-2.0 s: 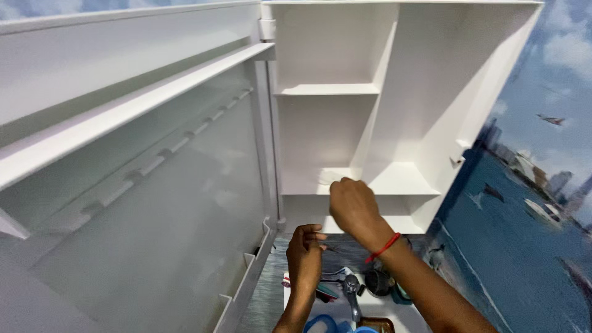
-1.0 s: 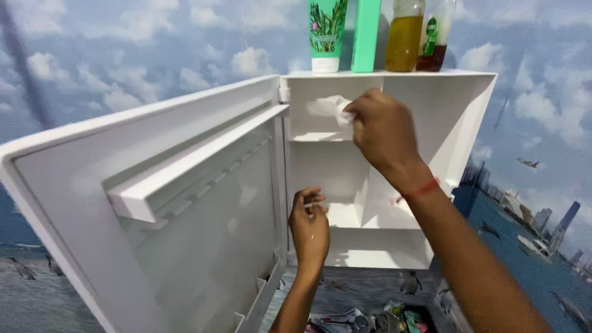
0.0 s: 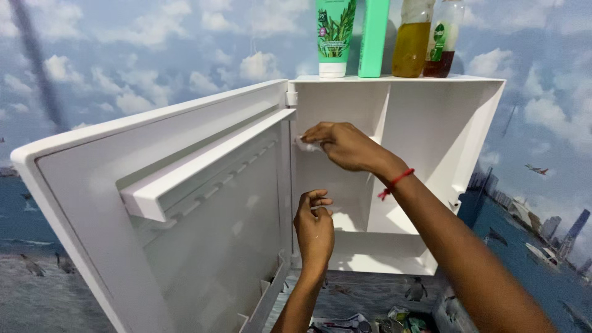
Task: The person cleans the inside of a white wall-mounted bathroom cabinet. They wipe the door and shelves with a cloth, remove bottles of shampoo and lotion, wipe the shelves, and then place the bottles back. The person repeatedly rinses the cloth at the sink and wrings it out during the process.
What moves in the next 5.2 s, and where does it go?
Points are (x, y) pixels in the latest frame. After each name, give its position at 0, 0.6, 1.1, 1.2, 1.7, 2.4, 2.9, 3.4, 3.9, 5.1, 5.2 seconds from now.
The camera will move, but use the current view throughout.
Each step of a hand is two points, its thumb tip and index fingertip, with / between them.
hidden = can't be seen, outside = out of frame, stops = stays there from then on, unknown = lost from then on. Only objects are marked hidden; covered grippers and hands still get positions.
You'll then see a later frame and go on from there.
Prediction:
small white cloth: (306, 144) (318, 134) (316, 169) (318, 231) outside outside outside outside hidden (270, 100) (279, 94)
white cabinet door: (199, 227) (199, 227) (199, 227) (199, 227) (199, 227) (199, 227) (199, 227) (199, 227) (199, 227) (220, 228) (219, 227)
left hand: (318, 209)/(323, 192) (316, 218)/(321, 200) (312, 229)/(318, 222) (315, 240)/(327, 235) (384, 316)/(400, 328) (394, 326)/(404, 331) (381, 327)/outside outside (335, 325)/(333, 306) (105, 237)/outside (113, 241)/outside
right hand: (330, 149)/(307, 149) (307, 131)/(323, 141) (339, 187)/(325, 176) (350, 229)/(340, 227) (399, 331)/(400, 321) outside (398, 332)/outside outside (359, 302)/(362, 304) (276, 89)/(273, 81) (288, 87)/(290, 83)

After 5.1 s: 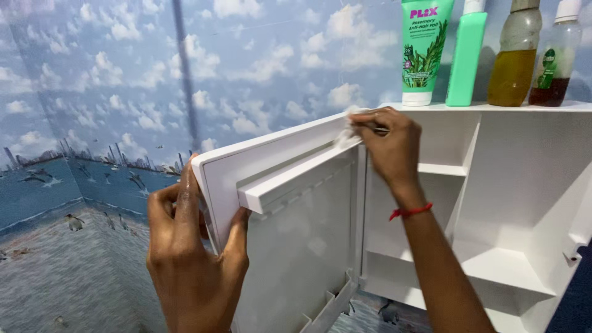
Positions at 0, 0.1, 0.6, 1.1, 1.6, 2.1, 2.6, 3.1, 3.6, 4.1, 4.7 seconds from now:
small white cloth: (350, 132) (358, 127) (350, 149) (328, 160) (272, 224) (290, 194) (260, 250) (349, 191) (352, 215) (352, 206) (330, 221)
white cabinet door: (296, 236) (295, 235) (301, 233) (299, 235) (297, 235) (303, 232) (300, 231) (294, 231) (298, 228) (299, 228) (305, 223)
left hand: (242, 214)/(190, 158) (245, 217)/(192, 157) (254, 205)/(194, 153) (250, 204)/(194, 151) (238, 206)/(194, 153) (239, 207)/(190, 151) (233, 252)/(208, 223) (235, 254)/(203, 225) (242, 258)/(209, 231) (241, 256)/(212, 233) (249, 320)/(226, 299)
right hand: (355, 124)/(353, 118) (366, 122)/(367, 119) (357, 147)/(360, 143) (331, 155)/(336, 151) (293, 213)/(292, 207) (290, 197)/(303, 190) (271, 263)/(269, 255) (353, 195)/(353, 190) (350, 233)/(350, 231) (351, 219)/(350, 211) (336, 223)/(334, 223)

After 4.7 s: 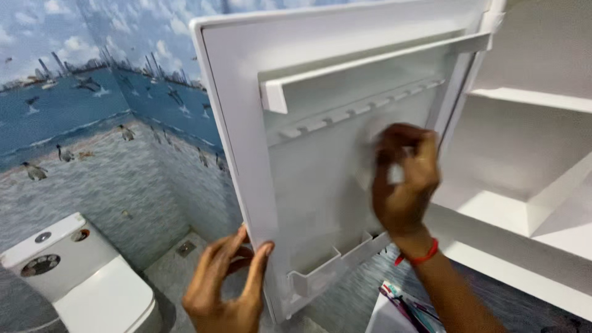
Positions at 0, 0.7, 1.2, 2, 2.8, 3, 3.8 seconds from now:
small white cloth: (379, 153) (307, 260) (357, 226) (345, 252) (388, 231) (394, 214) (401, 229)
white cabinet door: (344, 154) (340, 153) (335, 154) (340, 149) (333, 148) (333, 146) (315, 148)
left hand: (269, 244)/(245, 218) (268, 246)/(248, 222) (310, 274)/(308, 249) (320, 284)/(319, 259) (318, 286)/(320, 261) (317, 286)/(320, 261) (303, 291)/(314, 264)
right hand: (386, 155)/(383, 155) (319, 258)/(350, 280) (364, 208)/(364, 203) (355, 257)/(346, 251) (389, 237)/(378, 233) (414, 211)/(398, 209) (391, 238)/(401, 228)

